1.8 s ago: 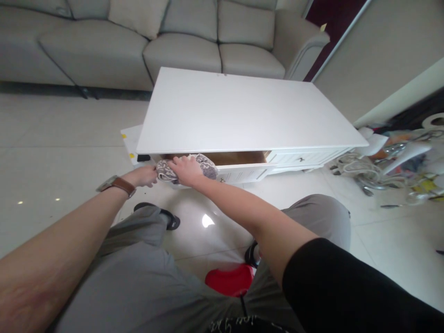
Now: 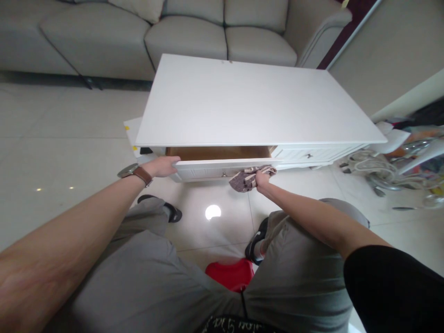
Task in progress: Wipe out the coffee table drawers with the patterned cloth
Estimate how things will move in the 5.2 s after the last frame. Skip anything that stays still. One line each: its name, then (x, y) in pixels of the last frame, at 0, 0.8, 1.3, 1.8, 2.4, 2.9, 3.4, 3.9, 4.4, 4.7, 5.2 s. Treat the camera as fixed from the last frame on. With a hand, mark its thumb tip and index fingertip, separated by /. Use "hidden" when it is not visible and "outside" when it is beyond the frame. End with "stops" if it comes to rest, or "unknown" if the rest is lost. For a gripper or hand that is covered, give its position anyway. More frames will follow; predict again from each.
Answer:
patterned brown and cream cloth: (250, 179) hidden hidden hidden (256, 126) (268, 115) stops
white-fronted wooden drawer: (223, 166) (221, 165) (221, 165) (221, 163) (222, 164) (222, 164) (222, 160) (220, 154) stops
left hand: (176, 169)/(179, 166) (170, 167)/(176, 167) (174, 167)/(178, 166) (172, 168)/(178, 166) (175, 168)/(180, 166) (175, 164)/(183, 152) (173, 160)/(176, 136) (177, 160)/(180, 137) (170, 156)/(172, 136) (161, 165)/(152, 137) (168, 167)/(147, 136)

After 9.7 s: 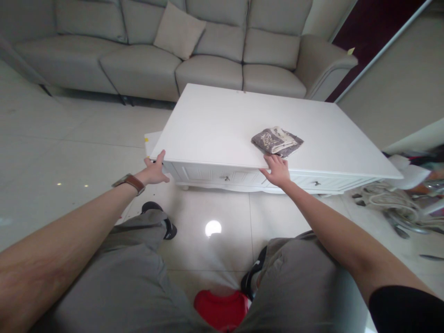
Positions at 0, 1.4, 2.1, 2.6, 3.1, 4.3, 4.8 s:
right hand: (260, 167)/(263, 158) (260, 168)/(263, 157) (260, 167)/(264, 158) (260, 168)/(264, 158) (260, 168)/(263, 158) (231, 193)/(225, 182) (230, 190)/(225, 180)

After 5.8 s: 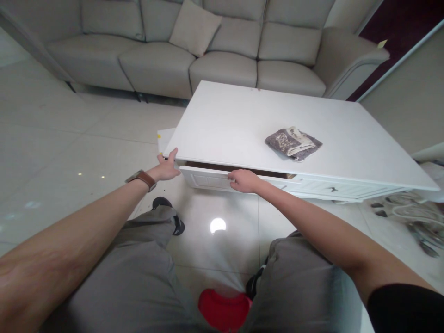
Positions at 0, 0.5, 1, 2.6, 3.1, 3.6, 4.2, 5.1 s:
patterned brown and cream cloth: (293, 143) (293, 143) (293, 143) (293, 143) (293, 143) (293, 143) (293, 143) (255, 176)
white-fronted wooden drawer: (237, 177) (237, 177) (237, 183) (237, 198) (236, 200) (234, 205) (232, 216) (232, 216)
left hand: (183, 176)/(174, 151) (182, 174)/(174, 150) (180, 173)/(174, 150) (185, 176)/(174, 150) (185, 177)/(175, 150) (182, 177)/(175, 151) (186, 176)/(175, 150) (241, 202)/(245, 176)
right hand: (232, 184)/(229, 181) (240, 176)/(241, 175) (238, 178)/(241, 179) (251, 209)/(253, 207) (252, 216)/(253, 213) (253, 228)/(252, 225) (246, 231)/(249, 224) (257, 178)/(257, 175)

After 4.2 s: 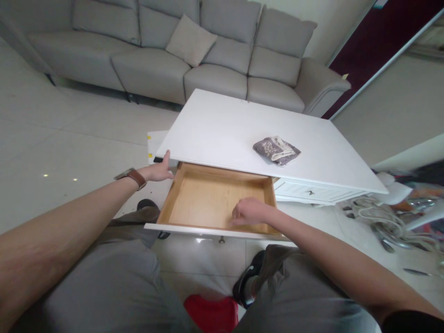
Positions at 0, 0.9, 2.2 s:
patterned brown and cream cloth: (276, 150) (243, 176) (246, 175)
left hand: (177, 176)/(167, 151) (230, 196)/(234, 174) (224, 166)/(220, 171)
right hand: (234, 228)/(237, 222) (245, 177)/(245, 175) (267, 170)/(262, 170)

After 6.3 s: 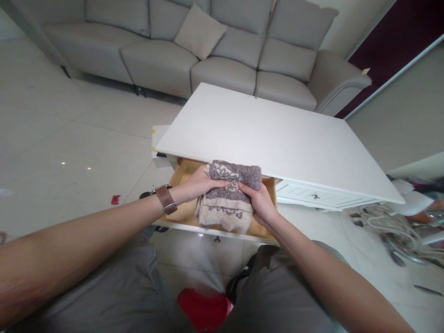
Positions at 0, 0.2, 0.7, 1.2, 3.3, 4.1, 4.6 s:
patterned brown and cream cloth: (229, 194) (229, 194) (229, 194) (230, 194) (202, 180) (234, 188) hidden
white-fronted wooden drawer: (219, 223) (219, 223) (219, 223) (219, 223) (227, 208) stops
left hand: (233, 184)/(231, 172) (233, 184)/(232, 172) (232, 183)/(231, 172) (230, 192)/(233, 176) (210, 188)/(208, 179) (235, 198)/(241, 188) unknown
right hand: (237, 185)/(238, 178) (237, 184)/(237, 178) (237, 185)/(238, 177) (239, 184)/(240, 177) (236, 236)/(231, 234) stops

